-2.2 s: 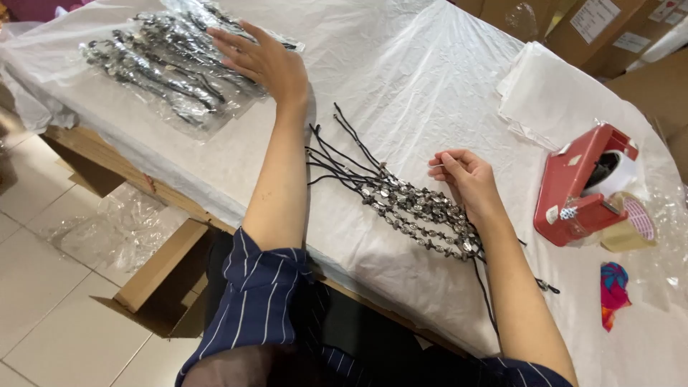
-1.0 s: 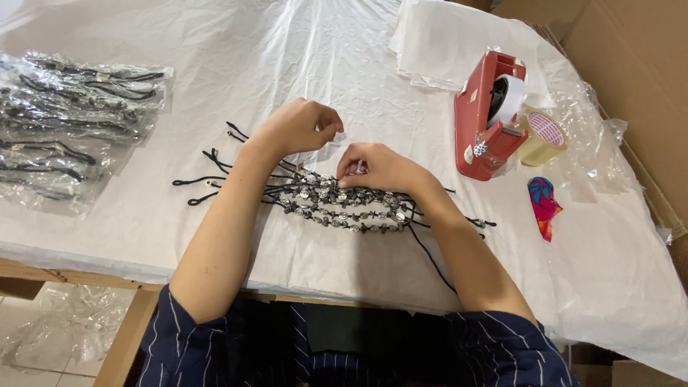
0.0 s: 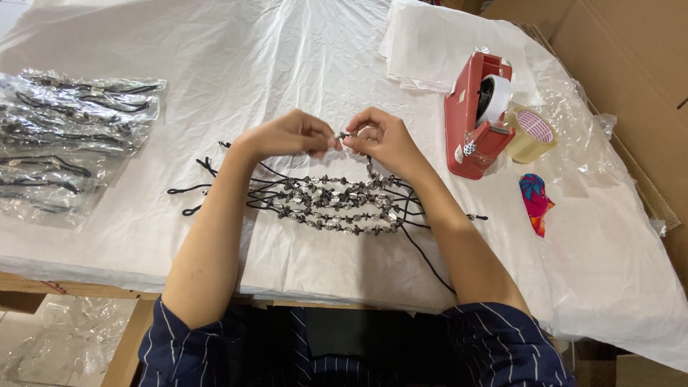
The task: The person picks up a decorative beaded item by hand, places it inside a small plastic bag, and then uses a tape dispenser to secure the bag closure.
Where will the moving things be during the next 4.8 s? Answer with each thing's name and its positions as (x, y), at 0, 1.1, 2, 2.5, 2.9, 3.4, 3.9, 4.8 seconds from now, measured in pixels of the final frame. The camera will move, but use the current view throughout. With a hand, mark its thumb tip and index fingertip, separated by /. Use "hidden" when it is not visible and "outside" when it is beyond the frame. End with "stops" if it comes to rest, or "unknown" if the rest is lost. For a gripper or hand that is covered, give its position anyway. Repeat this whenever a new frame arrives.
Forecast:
black cord necklace with silver beads: (344, 137) (224, 41) (284, 48) (348, 110) (350, 125) (341, 140) (340, 149) (346, 154)
left hand: (331, 144)/(340, 147) (215, 32)/(227, 39) (279, 58)/(293, 33) (279, 118)/(283, 105) (256, 95)/(246, 87) (254, 49)/(225, 37) (318, 78)/(320, 66) (346, 109)/(354, 100)
right hand: (345, 142)/(347, 125) (350, 170)/(349, 174) (339, 140)/(336, 144) (443, 90)/(444, 90) (452, 91)/(456, 81) (432, 86)/(433, 80) (389, 99)/(391, 82) (365, 107)/(365, 100)

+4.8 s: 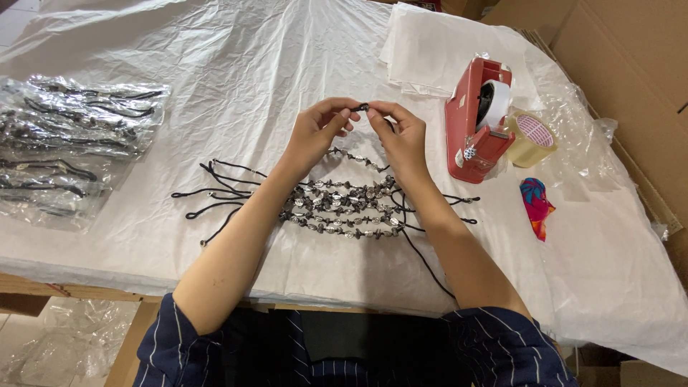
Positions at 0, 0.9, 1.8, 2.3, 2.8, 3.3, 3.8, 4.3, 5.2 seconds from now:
left hand: (349, 111)/(358, 103) (363, 116)/(363, 109) (361, 114)/(359, 106) (366, 122)/(363, 108) (361, 121)/(358, 109) (363, 119)/(365, 105) (363, 118)/(365, 109) (359, 119)/(364, 114) (358, 125)/(364, 118)
right hand: (368, 109)/(368, 103) (364, 121)/(367, 115) (361, 118)/(362, 110) (366, 118)/(370, 114) (359, 120)/(363, 107) (366, 117)/(377, 107) (369, 116)/(384, 114) (360, 123)/(366, 106) (363, 122)/(368, 119)

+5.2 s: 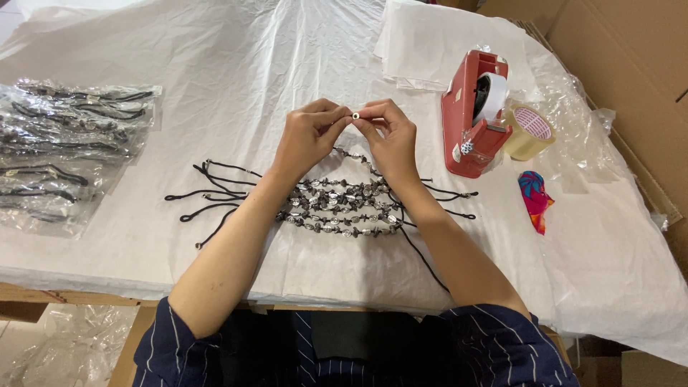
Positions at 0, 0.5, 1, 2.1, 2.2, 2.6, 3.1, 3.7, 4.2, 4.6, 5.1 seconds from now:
black cord necklace with silver beads: (348, 155) (361, 155) (348, 131) (326, 110) (345, 120) (368, 116) (598, 96) (583, 150) (612, 153) (621, 100) (415, 113)
small clear plastic bag: hidden hidden hidden hidden hidden hidden hidden hidden (635, 83) (655, 15) (329, 143)
left hand: (348, 120)/(354, 113) (367, 150)/(369, 112) (339, 138)/(335, 127) (324, 100)/(328, 88) (347, 113)/(354, 103) (364, 111)/(363, 84) (386, 183)/(386, 169) (385, 181)/(385, 172) (380, 179)/(381, 171) (385, 156)/(389, 138) (305, 73)/(328, 74)
right hand: (353, 117)/(358, 114) (388, 89)/(387, 85) (466, 76)/(465, 76) (412, 112)/(416, 85) (374, 113)/(386, 80) (365, 120)/(359, 110) (603, 83)/(587, 84) (581, 144)/(592, 156) (635, 133)/(635, 132) (678, 84)/(651, 71) (422, 96)/(415, 100)

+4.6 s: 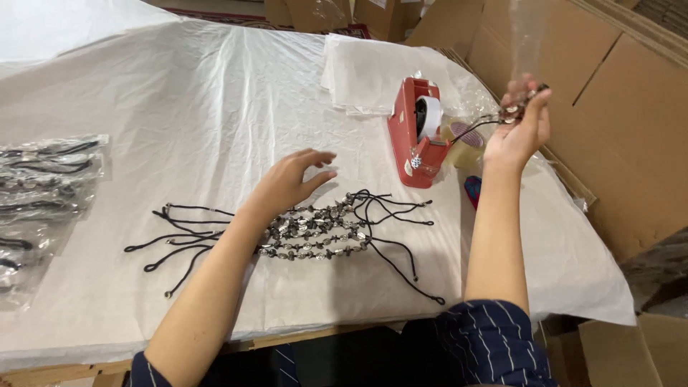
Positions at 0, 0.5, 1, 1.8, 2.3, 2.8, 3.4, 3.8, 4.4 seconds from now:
black cord necklace with silver beads: (516, 109) (354, 134) (372, 142) (309, 181) (325, 162) (335, 159) (335, 162) (333, 161) (327, 171)
small clear plastic bag: (525, 43) (280, 169) (304, 191) (246, 144) (262, 133) (277, 100) (275, 119) (274, 130) (259, 139)
left hand: (335, 176)/(336, 159) (250, 108)/(272, 108) (327, 180)/(325, 151) (241, 115)/(206, 101) (229, 107)/(222, 106) (307, 156)/(300, 144) (294, 133)/(306, 139) (292, 136)/(299, 140) (250, 134)/(268, 137)
right hand: (551, 93)/(532, 85) (358, 120)/(352, 124) (385, 112)/(377, 121) (280, 202)/(296, 187) (302, 163)/(307, 158) (312, 159)/(322, 159) (309, 163)/(319, 159) (311, 155)/(309, 143) (302, 174)/(304, 170)

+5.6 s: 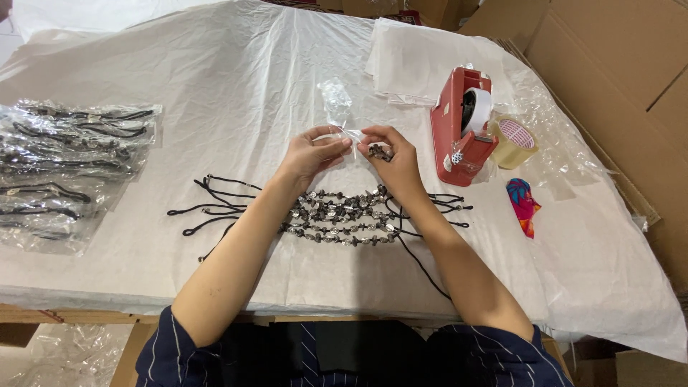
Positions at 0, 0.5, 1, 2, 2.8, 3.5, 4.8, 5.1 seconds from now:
black cord necklace with silver beads: (378, 153) (374, 157) (370, 147) (368, 145) (365, 135) (357, 133) (355, 128) (356, 127)
small clear plastic bag: (339, 112) (319, 108) (316, 105) (320, 106) (320, 89) (307, 100) (307, 93) (327, 101)
left hand: (350, 143)/(339, 132) (335, 122)/(327, 126) (336, 120)/(328, 125) (346, 130)/(337, 127) (355, 136)/(341, 118) (355, 135)/(343, 120) (352, 131)/(347, 127) (350, 126)/(356, 135)
right hand: (357, 147)/(363, 130) (361, 163)/(366, 141) (355, 149)/(363, 133) (355, 143)/(363, 138) (368, 138)/(386, 135) (362, 140)/(370, 134) stops

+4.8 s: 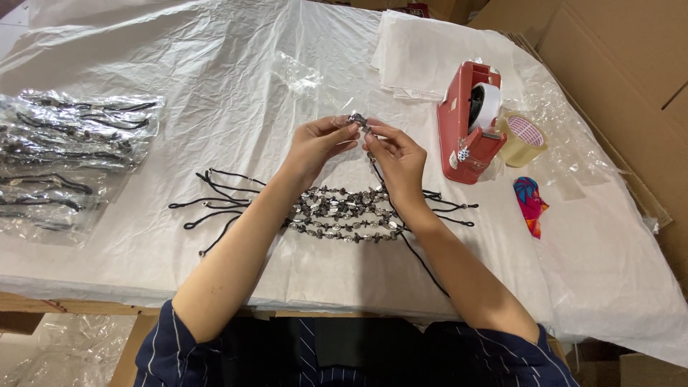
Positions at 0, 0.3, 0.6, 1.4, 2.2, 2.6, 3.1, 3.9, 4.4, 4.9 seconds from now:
black cord necklace with silver beads: (361, 124) (363, 123) (358, 127) (360, 124) (357, 123) (363, 120) (353, 121) (349, 119) stops
small clear plastic bag: (313, 87) (333, 96) (328, 98) (315, 87) (311, 78) (310, 106) (323, 98) (317, 97) (316, 96) (312, 97)
left hand: (358, 127)/(354, 122) (357, 122)/(363, 131) (352, 125)/(353, 129) (364, 132)/(354, 107) (368, 134)/(360, 109) (361, 126)/(353, 116) (361, 122)/(359, 123) (351, 118)/(348, 117) (354, 121)/(349, 116) (349, 116)/(344, 116)

